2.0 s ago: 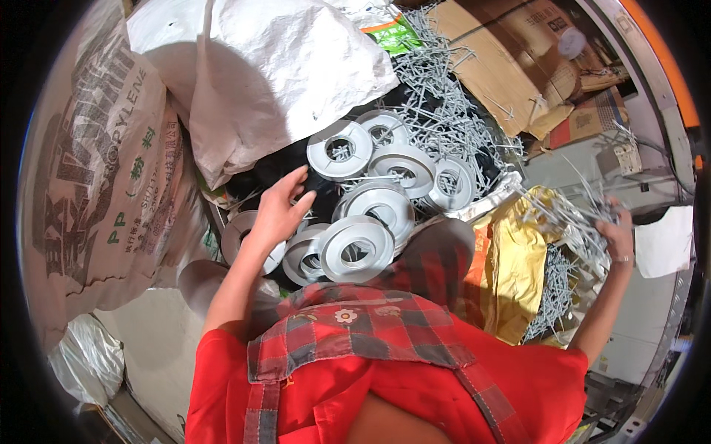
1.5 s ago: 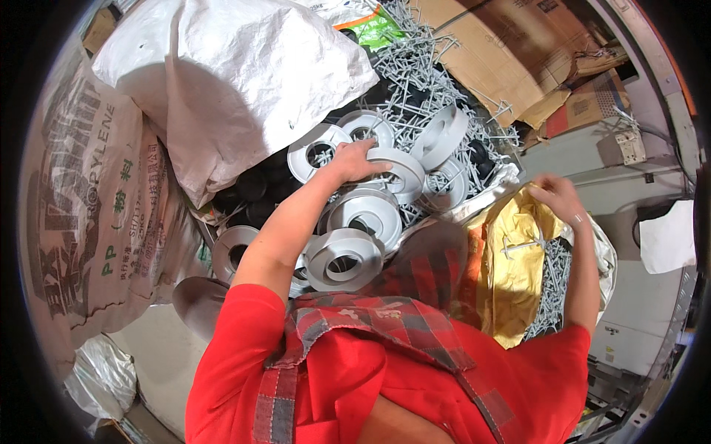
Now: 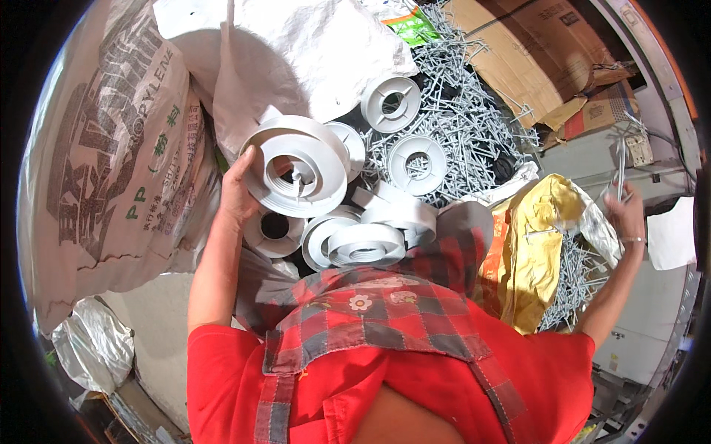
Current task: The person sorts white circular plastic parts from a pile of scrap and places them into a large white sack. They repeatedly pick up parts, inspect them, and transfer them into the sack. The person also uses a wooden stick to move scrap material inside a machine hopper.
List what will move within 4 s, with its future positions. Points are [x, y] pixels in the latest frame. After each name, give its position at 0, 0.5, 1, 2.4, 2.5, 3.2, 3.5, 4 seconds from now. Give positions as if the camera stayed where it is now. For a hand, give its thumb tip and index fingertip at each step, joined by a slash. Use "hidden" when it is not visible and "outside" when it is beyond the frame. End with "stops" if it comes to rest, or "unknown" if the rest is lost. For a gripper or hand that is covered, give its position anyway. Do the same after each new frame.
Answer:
large bunch of grey plastic sprues: hidden hidden hidden [430, 146] [433, 144] [571, 157] [585, 264] [560, 262]
left hand: [249, 145]/[271, 138] [243, 160]/[256, 161] [263, 153]/[240, 137] [423, 143]/[422, 151] [430, 144]/[426, 149] [561, 198]/[558, 169] [555, 262]/[566, 249] [512, 245]/[503, 239]
right hand: [606, 197]/[611, 188] [415, 153]/[426, 152] [476, 132]/[478, 142] [427, 152]/[431, 141] [432, 152]/[434, 139] [567, 185]/[569, 157] [587, 286]/[596, 279] [560, 275]/[585, 275]

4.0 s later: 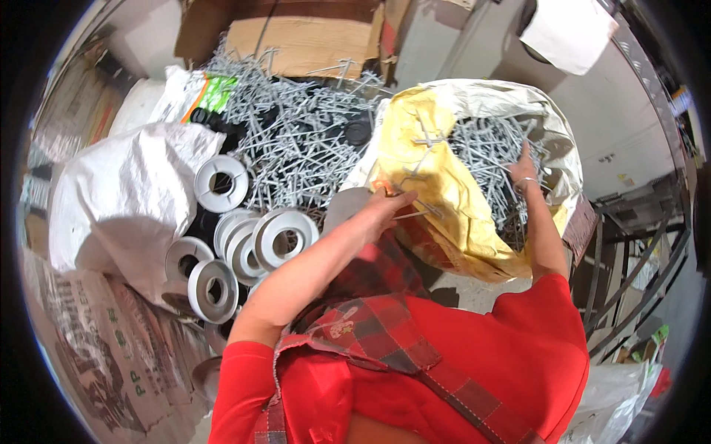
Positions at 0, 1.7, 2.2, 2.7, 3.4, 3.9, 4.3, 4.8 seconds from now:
white plastic ring: [212, 291] [207, 296] [213, 282] [222, 296] [196, 290] [194, 291] [190, 300] [181, 317]
left hand: [409, 193]/[403, 191] [246, 303]/[227, 291] [244, 287]/[226, 273] [207, 303]/[210, 293] [178, 297]/[184, 287] [168, 306]/[179, 291] [170, 319]/[176, 304] [169, 346]/[173, 325]
right hand: [500, 164]/[526, 142] [283, 189]/[281, 169] [262, 169]/[261, 163] [230, 207]/[234, 203] [189, 178]/[194, 167] [270, 215]/[275, 206] [308, 181]/[313, 173] [305, 158]/[308, 162]

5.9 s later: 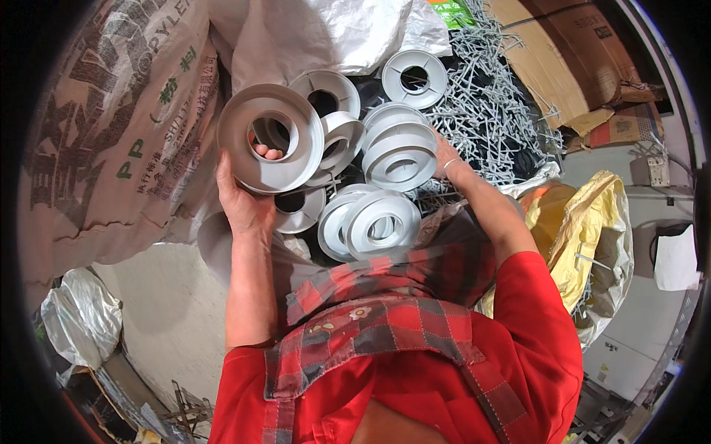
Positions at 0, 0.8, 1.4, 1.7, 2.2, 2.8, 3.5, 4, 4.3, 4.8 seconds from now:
bunch of grey plastic sprues: hidden [449, 174] [516, 137] [640, 179] hidden hidden hidden hidden hidden hidden
white plastic ring: [270, 138] [271, 141] [272, 147] [280, 152] [293, 111] [295, 107] [299, 104] [301, 105] [300, 111] [299, 114]
white plastic ring: hidden hidden hidden hidden hidden hidden [451, 25] [432, 60] stops
stack of white plastic rings: [398, 150] [398, 150] [398, 150] [398, 150] [398, 150] [422, 194] [401, 162] stops
left hand: [219, 154]/[252, 135] [223, 151]/[251, 138] [229, 149]/[254, 138] [235, 151]/[259, 143] [284, 104]/[294, 106] [285, 94]/[295, 97] [288, 95]/[296, 103] [275, 100]/[288, 102] [274, 103]/[287, 107] [271, 105]/[285, 109]
right hand: [422, 167]/[420, 138] [436, 172]/[433, 154] [551, 140]/[540, 105] [661, 211]/[666, 178] [575, 162]/[577, 138] [428, 141]/[432, 155] [432, 112]/[440, 77] [467, 124]/[464, 113] [475, 150]/[475, 141] [459, 165]/[472, 128]

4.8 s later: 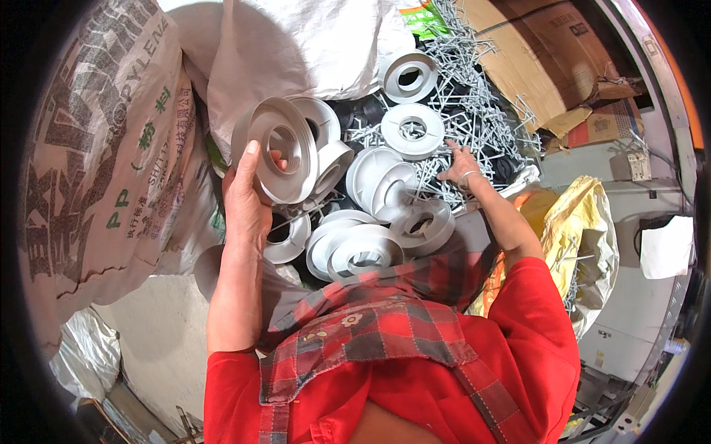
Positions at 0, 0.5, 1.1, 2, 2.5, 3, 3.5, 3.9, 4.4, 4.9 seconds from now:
yellow and white woven sack: [575, 244] [575, 244] [575, 244] [575, 244] [561, 294] [551, 275] [551, 267] [556, 288] stops
bunch of grey plastic sprues: [458, 155] [457, 146] [462, 144] [628, 228] hidden hidden hidden hidden hidden hidden
white plastic ring: [279, 150] [279, 150] [275, 152] [268, 170] [269, 163] [263, 169] [265, 162] [312, 166] [301, 189] [263, 220]
left hand: [251, 145]/[265, 144] [249, 145]/[264, 144] [249, 143]/[264, 143] [226, 155]/[246, 152] [227, 146]/[248, 148] [219, 155]/[241, 153] [219, 156]/[242, 148] [263, 165]/[291, 160] [262, 197]/[284, 190] [243, 221]/[263, 217]
right hand: [439, 178]/[450, 140] [446, 165]/[445, 138] [466, 163]/[463, 137] [626, 242]/[633, 228] [489, 256]/[497, 249] [581, 234]/[563, 238] [578, 194]/[587, 204] [464, 146]/[465, 142] [429, 169]/[424, 161] [432, 176]/[427, 162]

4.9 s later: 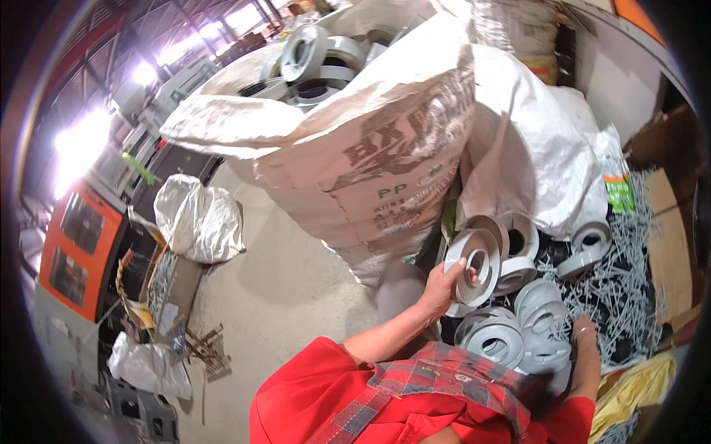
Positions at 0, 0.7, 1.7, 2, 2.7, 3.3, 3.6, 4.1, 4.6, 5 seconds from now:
white plastic ring: [472, 266] [527, 292] [535, 320] [534, 327] [535, 317] [475, 319] [490, 338] stops
white plastic ring: hidden hidden hidden hidden hidden hidden hidden [486, 291] [502, 302] [500, 307]
stack of white plastic rings: [492, 342] [492, 342] [492, 342] [492, 342] [492, 342] [537, 313] [594, 303] [591, 292] stops
black round plastic cap: hidden [587, 289] [511, 308] [505, 317] [506, 289] [459, 309] hidden hidden hidden hidden
black round plastic cap: hidden hidden hidden hidden hidden hidden [508, 334] [503, 331] [509, 314] [502, 317]
left hand: [462, 258]/[470, 267] [491, 280]/[495, 277] [499, 292]/[503, 294] [504, 293]/[504, 301] [468, 325]/[496, 305] [443, 335]/[460, 326] [484, 335]/[492, 320] [468, 286]/[476, 282] [492, 305]/[496, 298] [487, 306]/[483, 309]
right hand: [572, 335]/[575, 321] [596, 286]/[590, 291] [502, 326]/[527, 291] [502, 333]/[519, 298] [529, 296]/[514, 290] [554, 305]/[566, 294] [615, 291]/[629, 283] [507, 330]/[512, 324] [514, 310]/[514, 307] [489, 332]/[514, 299]

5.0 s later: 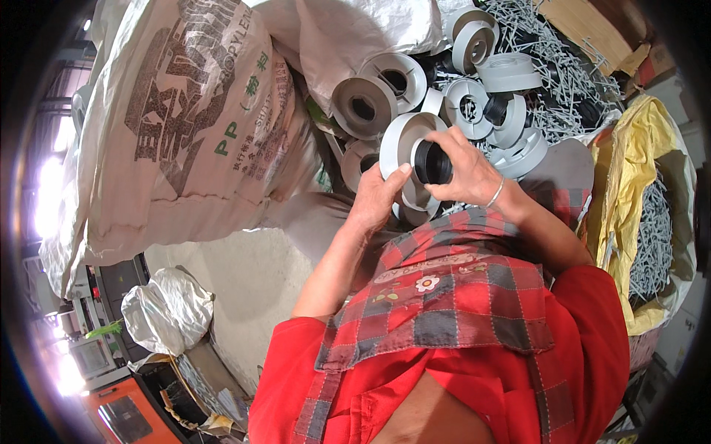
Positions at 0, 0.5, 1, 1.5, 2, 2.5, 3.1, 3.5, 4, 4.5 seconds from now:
white plastic ring: [414, 155] [438, 148] [438, 183] [444, 176] stops
white plastic ring: [364, 166] [364, 166] [374, 167] [371, 166] [391, 148] [410, 167] [438, 161] [445, 167] [463, 184] [463, 184]
white plastic ring: [363, 108] [363, 108] [363, 108] [363, 108] [363, 108] [363, 108] [363, 108] [363, 108] [363, 125] [342, 121]
black round plastic cap: [432, 162] [432, 145] [451, 171] [455, 174] [455, 174] hidden hidden hidden hidden hidden
black round plastic cap: [497, 109] [497, 109] [497, 109] [496, 107] [435, 132] [423, 165] [428, 162] [459, 159] [466, 182] [466, 182]
left hand: [406, 165]/[407, 170] [428, 202]/[419, 151] [370, 184]/[373, 158] [363, 194]/[362, 176] [371, 145]/[384, 144] [389, 158]/[404, 157] [426, 216]/[421, 165] [383, 148]/[393, 117] [357, 120]/[359, 108] [326, 126]/[328, 126]
right hand: [433, 186]/[429, 136] [457, 130]/[431, 137] [447, 185]/[443, 154] [491, 111]/[487, 109] [458, 112]/[445, 108] [424, 188]/[421, 141] [448, 133]/[427, 145] [448, 170]/[454, 147] [446, 71]/[449, 74] [458, 56]/[460, 46]

